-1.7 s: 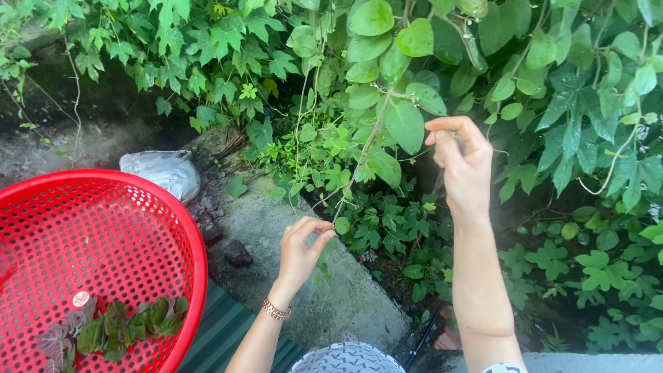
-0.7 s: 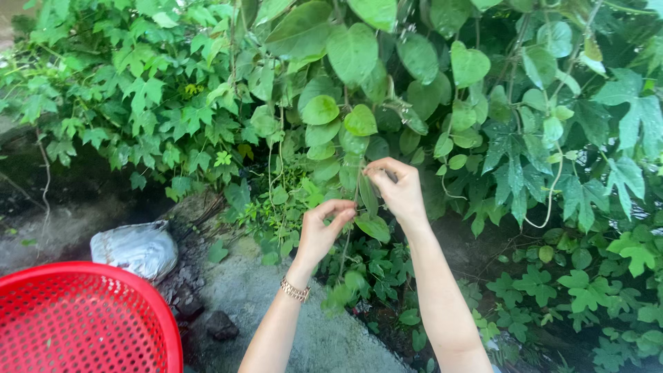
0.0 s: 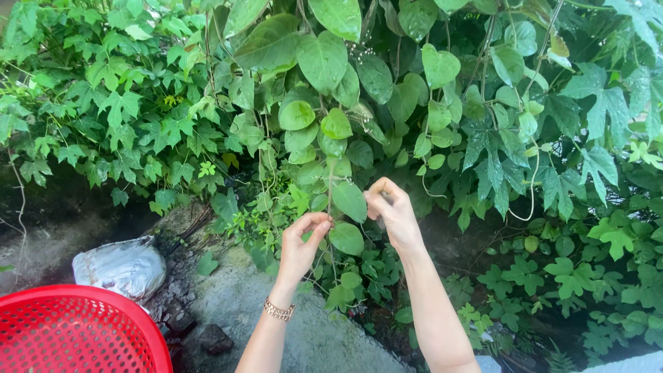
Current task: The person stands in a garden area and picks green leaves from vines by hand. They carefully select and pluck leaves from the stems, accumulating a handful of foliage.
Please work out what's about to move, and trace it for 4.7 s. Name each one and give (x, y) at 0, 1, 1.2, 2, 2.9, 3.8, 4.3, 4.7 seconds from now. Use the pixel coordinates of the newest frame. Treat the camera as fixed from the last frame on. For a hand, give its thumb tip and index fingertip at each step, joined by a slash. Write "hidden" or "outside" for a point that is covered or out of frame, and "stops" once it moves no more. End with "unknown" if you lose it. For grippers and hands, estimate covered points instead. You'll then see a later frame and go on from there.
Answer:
handful of picked leaves: (352, 203) hidden hidden hidden hidden (376, 230) hidden hidden
vine stem with small white flowers: (330, 186) (317, 209) (312, 207) (316, 207) (318, 209) (321, 195) (365, 153) (365, 153)
vine stem with round bright green leaves: (315, 140) (315, 140) (315, 140) (315, 140) (315, 140) (315, 140) (315, 140) (314, 159)
left hand: (329, 224)/(329, 219) (324, 227)/(321, 222) (323, 225)/(320, 221) (323, 227)/(324, 218) (326, 276)/(325, 268) (309, 272)/(310, 270) (300, 220)/(301, 210) (327, 217)/(330, 208)
right hand: (367, 194)/(369, 199) (333, 234)/(336, 223) (334, 235)/(333, 227) (333, 235)/(333, 226) (335, 278)/(336, 268) (371, 211)/(371, 212) (343, 158)/(345, 152) (380, 150)/(373, 149)

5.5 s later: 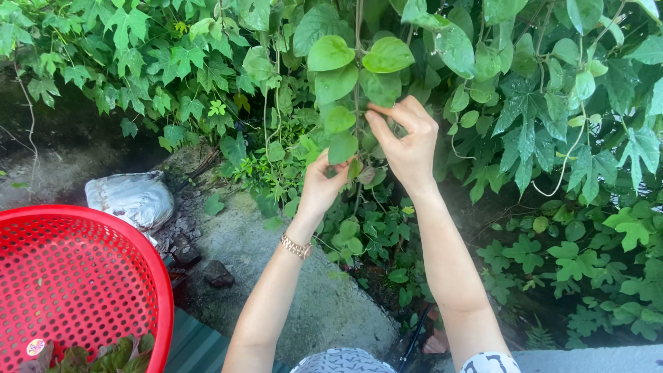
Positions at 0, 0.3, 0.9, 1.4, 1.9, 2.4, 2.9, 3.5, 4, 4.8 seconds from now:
handful of picked leaves: hidden hidden hidden hidden hidden (467, 114) hidden hidden (418, 173) (404, 191)
vine stem with round bright green leaves: (357, 104) (358, 107) (331, 101) stops
pale vine stem with heart-shaped leaves: hidden hidden hidden (425, 99) (443, 97) (442, 100) (441, 114) (404, 125) (412, 121) (420, 116)
left hand: (352, 168)/(354, 159) (342, 177)/(339, 169) (317, 161)/(304, 145) (403, 132)/(398, 107) (413, 130)/(413, 117) (405, 148)/(406, 144) (402, 164)/(404, 162) (382, 174)/(380, 172) (386, 173)/(383, 168) (383, 165)/(381, 160)
right hand: (372, 116)/(374, 102) (372, 126)/(372, 118) (481, 24)/(489, 15) (456, 53)/(454, 48) (445, 62)/(448, 61) (478, 80)/(479, 88) (439, 102)/(441, 99) (420, 150)/(421, 145) (418, 150)/(415, 152) (399, 171)/(398, 175)

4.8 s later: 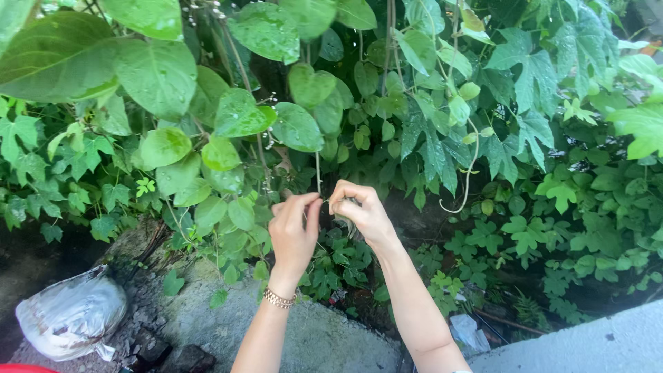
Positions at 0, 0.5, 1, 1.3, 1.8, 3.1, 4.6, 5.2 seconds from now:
handful of picked leaves: (347, 222) hidden hidden hidden hidden (356, 169) hidden (283, 212)
vine stem with round bright green leaves: (205, 184) (205, 184) (205, 184) (205, 184) (205, 184) (205, 184) (212, 207) (226, 209)
pale vine stem with heart-shaped leaves: (318, 171) (362, 111) (362, 111) hidden hidden hidden hidden hidden
curly vine stem with small oval leaves: (477, 135) (433, 98) (374, 145) (347, 154) (330, 146) (358, 122) (459, 175) (459, 175)
left hand: (319, 202)/(315, 197) (344, 211)/(342, 197) (364, 155)/(360, 129) (341, 156)/(340, 147) (328, 170)/(325, 164) (308, 225)/(296, 212) (250, 240)/(246, 239) (255, 236)/(251, 238)
right hand: (336, 203)/(336, 207) (433, 105)/(447, 85) (366, 187)/(365, 185) (353, 198)/(354, 194) (342, 116)/(336, 111) (353, 144)/(362, 156) (243, 178)/(250, 188) (268, 179)/(264, 182)

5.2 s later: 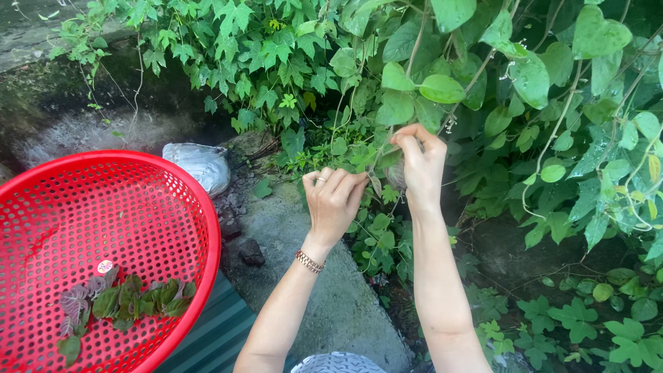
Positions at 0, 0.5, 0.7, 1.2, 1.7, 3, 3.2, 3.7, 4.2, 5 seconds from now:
handful of picked leaves: (397, 171) (405, 165) (398, 165) (389, 184) (392, 179) (405, 190) (408, 157) (401, 149) (402, 149) (411, 131)
vine stem with round bright green leaves: (396, 122) (384, 121) (382, 119) (378, 114) (377, 112) (368, 112) (371, 113) (376, 118) (375, 120) (394, 137)
left hand: (365, 179)/(363, 178) (363, 182)/(360, 181) (363, 183)/(361, 181) (357, 184)/(351, 181) (353, 184)/(350, 179) (344, 184)/(342, 178) (347, 188)/(345, 182) (344, 190)/(344, 185) (348, 194)/(349, 189) (358, 199)/(361, 195)
right hand: (400, 138)/(394, 140) (378, 157)/(382, 160) (374, 157)/(377, 156) (385, 168)/(386, 173) (369, 178)/(371, 173) (398, 160)/(404, 168) (411, 119)/(409, 112) (391, 108)/(384, 106) (406, 116)/(403, 124) (408, 109)/(422, 104)

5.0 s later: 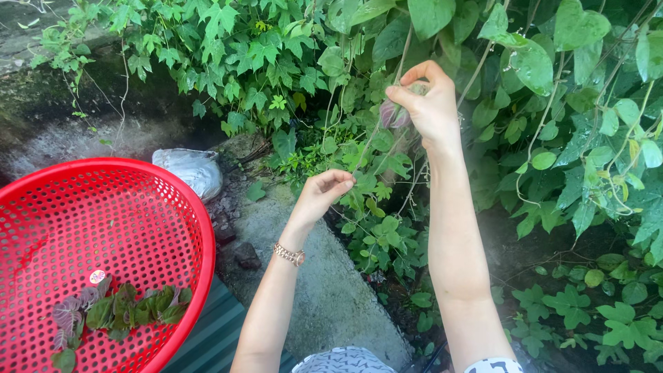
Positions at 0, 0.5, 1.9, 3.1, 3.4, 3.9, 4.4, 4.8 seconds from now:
handful of picked leaves: (396, 112) (417, 117) (404, 217) (389, 234) (413, 228) (417, 221) (422, 213) (427, 205)
vine stem with small white flowers: (465, 93) (465, 93) (465, 93) (413, 142) (421, 144) (407, 108) stops
vine stem with round bright green leaves: (379, 119) (392, 120) (374, 94) stops
curly vine stem with small oval leaves: (620, 157) (620, 157) (620, 157) (620, 157) (620, 157) (537, 90) (515, 128) (509, 144)
left hand: (349, 184)/(353, 181) (346, 185)/(352, 183) (312, 181)/(311, 168) (377, 221)/(380, 217) (376, 217)/(376, 215) (379, 204)/(380, 184) (422, 196)/(428, 176) (419, 201)/(423, 186)
right hand: (391, 91)/(405, 85) (418, 91)/(408, 94) (399, 198)/(396, 199) (388, 220)/(388, 213) (417, 211)/(413, 209) (523, 123)/(533, 114) (470, 155)/(474, 142) (415, 185)/(420, 182)

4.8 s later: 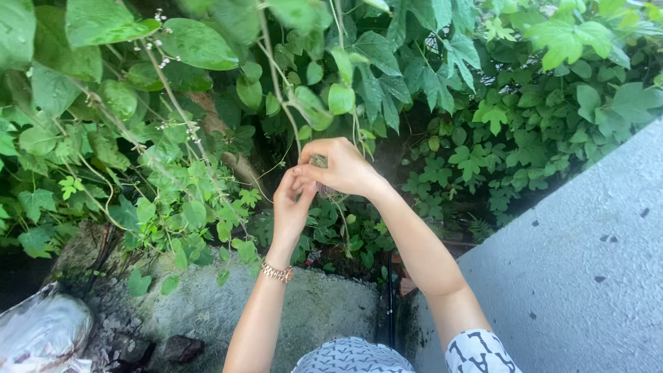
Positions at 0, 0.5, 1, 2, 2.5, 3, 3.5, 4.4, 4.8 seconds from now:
handful of picked leaves: (324, 184) (342, 186) (323, 179) (319, 172) (327, 174) (318, 183) (284, 95) (293, 96) (280, 111)
long pale vine stem with pointed leaves: (288, 114) (301, 117) (295, 117) (289, 115) (300, 121) (265, 119) (250, 115) (251, 118) (267, 133)
left hand: (314, 182)/(310, 165) (307, 194)/(307, 193) (303, 194)/(301, 192) (298, 209)/(294, 209) (286, 212)/(282, 213) (272, 211)/(270, 211) (271, 211)/(267, 210) (269, 214)/(267, 213) (288, 215)/(285, 216)
right hand: (302, 172)/(305, 166) (320, 181)/(319, 175) (319, 157)/(317, 157) (305, 157)/(303, 151) (315, 156)/(311, 158) (303, 168)/(305, 169) (272, 64)/(260, 46) (282, 49)/(286, 62) (260, 83)/(257, 84)

